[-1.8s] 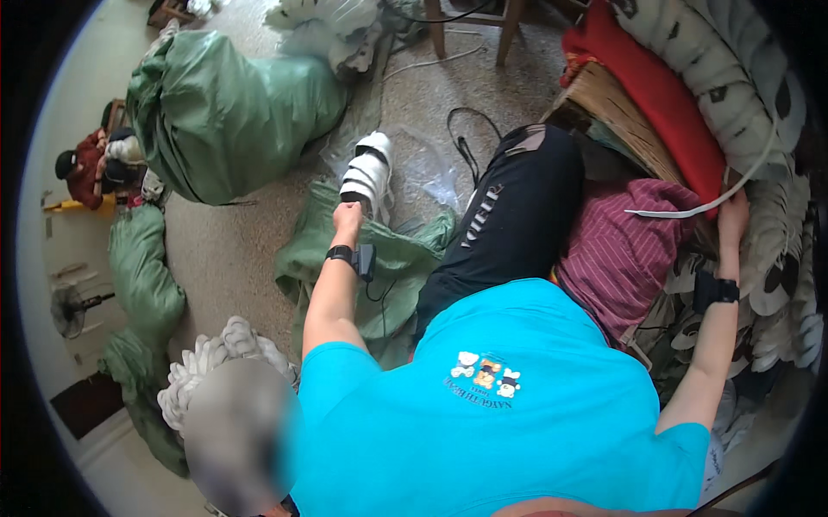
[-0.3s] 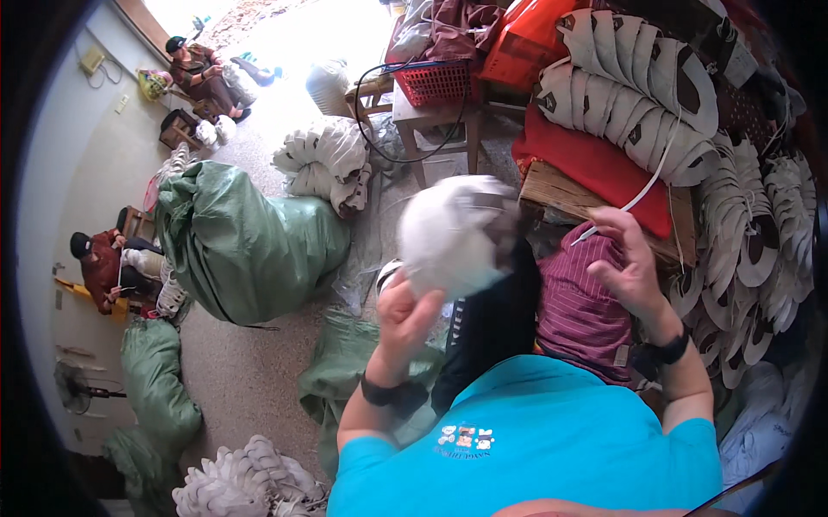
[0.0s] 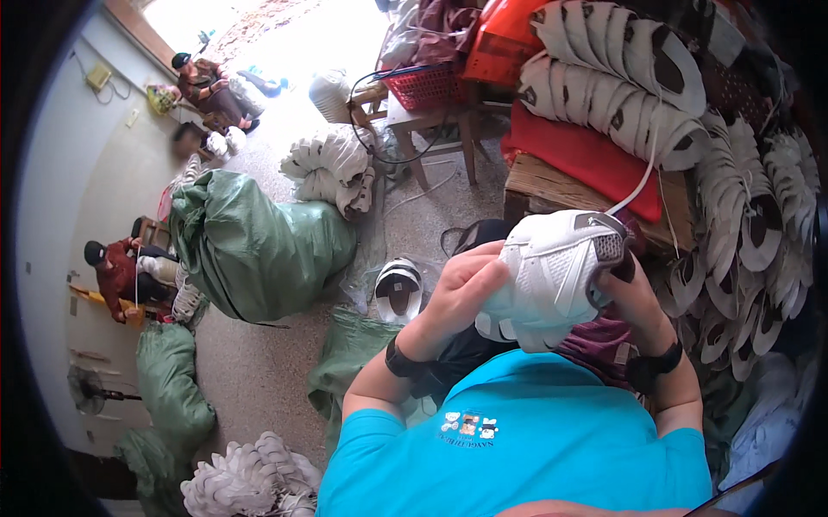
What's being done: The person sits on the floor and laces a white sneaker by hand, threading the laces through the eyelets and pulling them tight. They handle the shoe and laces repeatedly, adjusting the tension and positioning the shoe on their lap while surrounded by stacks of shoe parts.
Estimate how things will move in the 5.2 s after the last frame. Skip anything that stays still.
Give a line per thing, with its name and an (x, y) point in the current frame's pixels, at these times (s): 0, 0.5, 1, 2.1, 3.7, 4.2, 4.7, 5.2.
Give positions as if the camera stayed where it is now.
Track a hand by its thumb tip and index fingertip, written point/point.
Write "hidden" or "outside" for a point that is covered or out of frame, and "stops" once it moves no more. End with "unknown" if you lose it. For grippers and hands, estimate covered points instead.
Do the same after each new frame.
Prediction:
white sneaker upper: (554, 278) (658, 272) (620, 287) (614, 294) (612, 280) stops
white shoelace: hidden hidden hidden hidden (646, 326) (650, 299) (667, 336) (618, 345)
left hand: (503, 268)/(520, 274) (525, 233)/(518, 247) (622, 259)/(623, 224) (617, 252)/(620, 218) (633, 270)/(643, 238) (631, 302)/(631, 313) (624, 366)/(627, 365) (605, 299)/(611, 284)
right hand: (593, 278)/(582, 237) (702, 249)/(677, 243) (626, 277)/(659, 242) (626, 269)/(647, 242) (664, 303)/(659, 302) (678, 295)/(678, 290) (706, 282)/(701, 272) (629, 296)/(632, 290)

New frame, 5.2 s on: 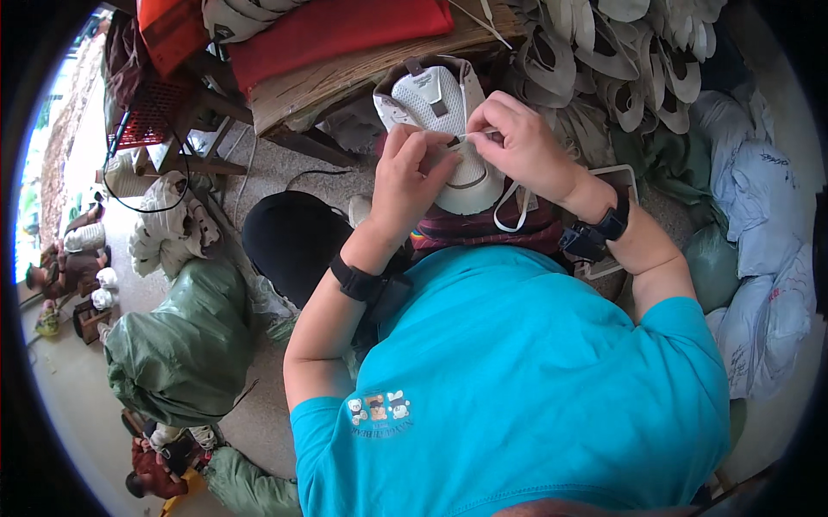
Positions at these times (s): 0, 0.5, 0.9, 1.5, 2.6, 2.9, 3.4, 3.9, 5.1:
white shoelace: (507, 200) (504, 208) (505, 203) (508, 198) (504, 202) (421, 145) (406, 157) (477, 136) (493, 147)
left hand: (453, 159)/(447, 138) (456, 162)/(449, 141) (456, 165)/(444, 144) (455, 166)/(441, 145) (442, 158)/(437, 144) (318, 158)/(317, 151) (169, 256)/(172, 243) (411, 146)/(420, 142) (423, 157)/(427, 132)
right hand: (480, 137)/(478, 128) (476, 141)/(480, 134) (465, 149)/(467, 138) (470, 135)/(468, 127) (458, 147)/(455, 136) (469, 149)/(464, 137) (541, 136)/(539, 131) (647, 125)/(641, 115) (559, 148)/(559, 143)

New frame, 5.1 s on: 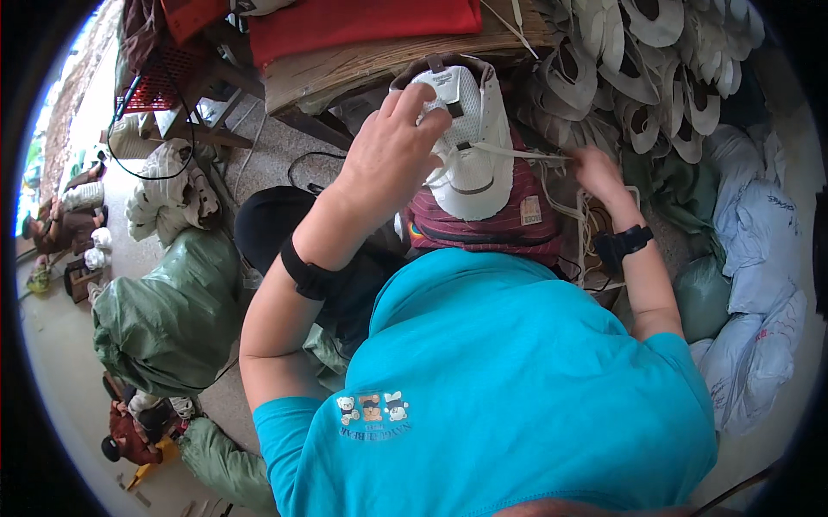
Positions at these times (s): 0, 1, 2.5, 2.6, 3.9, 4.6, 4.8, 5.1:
white sneaker upper: (463, 137) (465, 134) (465, 137) (473, 136) (453, 135) (453, 135) (448, 130) (453, 139)
white shoelace: (505, 153) (536, 172) (474, 124) (486, 135) (446, 153) (423, 143) (468, 78) (466, 50)
left hand: (433, 156)/(440, 132) (456, 128)/(444, 130) (469, 138)/(476, 132) (476, 140)/(475, 135) (411, 81)/(419, 60) (410, 59)/(413, 40) (459, 114)/(494, 130) (426, 80)/(442, 128)
right hand: (570, 161)/(570, 156) (627, 211)/(627, 208) (493, 142)/(489, 119) (502, 146)/(488, 114) (460, 72)/(444, 77) outside unknown

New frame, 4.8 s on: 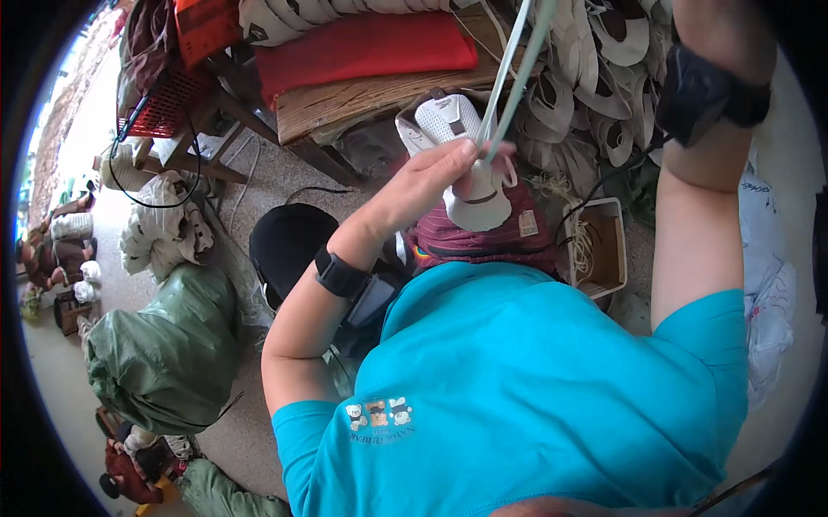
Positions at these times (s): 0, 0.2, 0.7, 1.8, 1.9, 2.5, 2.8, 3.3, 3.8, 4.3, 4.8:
white shoelace: (498, 110) (482, 87) (448, 77) (433, 131) (432, 134) (377, 145) (462, 158) stops
left hand: (475, 140)/(500, 153) (446, 112)/(459, 153) (435, 91)/(452, 122) (348, 79)/(381, 109) (345, 83)/(378, 112) (204, 156)/(226, 147) (180, 199)/(185, 194) (189, 206)/(196, 192) (426, 161)/(441, 174) (436, 170)/(446, 189) (437, 173)/(424, 174)

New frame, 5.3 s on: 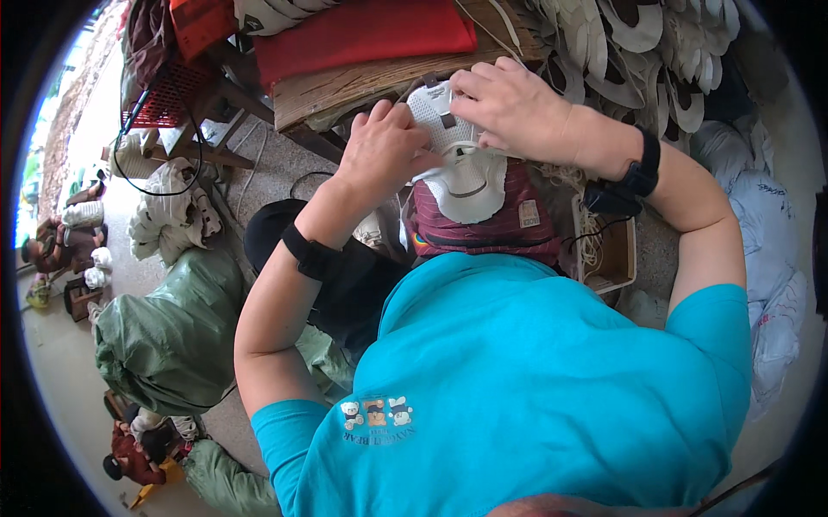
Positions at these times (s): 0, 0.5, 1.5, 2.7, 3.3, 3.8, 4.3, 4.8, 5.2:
white shoelace: (459, 147) (480, 145) (441, 153) (476, 122) (467, 128) (466, 129) (457, 138) (456, 136) (464, 134)
left hand: (424, 160)/(420, 147) (476, 78)/(475, 83) (368, 11)/(414, 7) (417, 132)/(405, 126) (217, 166)/(213, 154) (431, 149)/(433, 141) (438, 164)/(437, 155) (430, 165)/(426, 156) (417, 148)/(411, 148)
right hand: (483, 129)/(471, 111) (503, 139)/(488, 115) (437, 120)/(405, 120) (667, 38)/(661, 36) (711, 43)/(706, 41) (616, 23)/(605, 18) (481, 138)/(481, 129) (489, 141)/(495, 132) (539, 77)/(532, 82)

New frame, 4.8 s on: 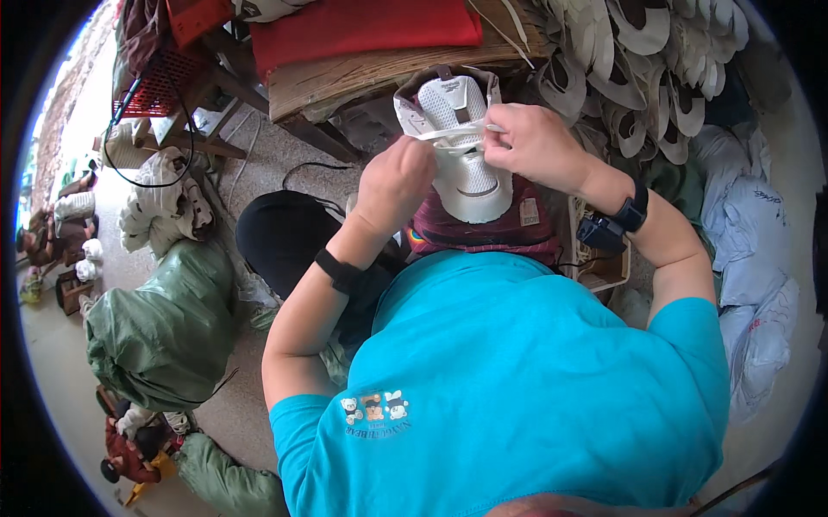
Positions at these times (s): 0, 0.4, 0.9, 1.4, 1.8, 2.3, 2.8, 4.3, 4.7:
left hand: (430, 160)/(426, 151) (418, 143)/(411, 142) (229, 146)/(231, 134) (216, 172)/(212, 150) (390, 134)/(390, 129) (422, 145)/(425, 151) (427, 146)/(422, 155) (446, 79)/(451, 92) (432, 121)/(428, 117)
right hand: (492, 138)/(499, 129) (545, 75)/(537, 80) (732, 84)/(726, 76) (522, 99)/(511, 109) (499, 123)/(503, 134) (484, 129)/(491, 115) (484, 145)/(485, 156) (457, 87)/(463, 96) (479, 101)/(471, 93)

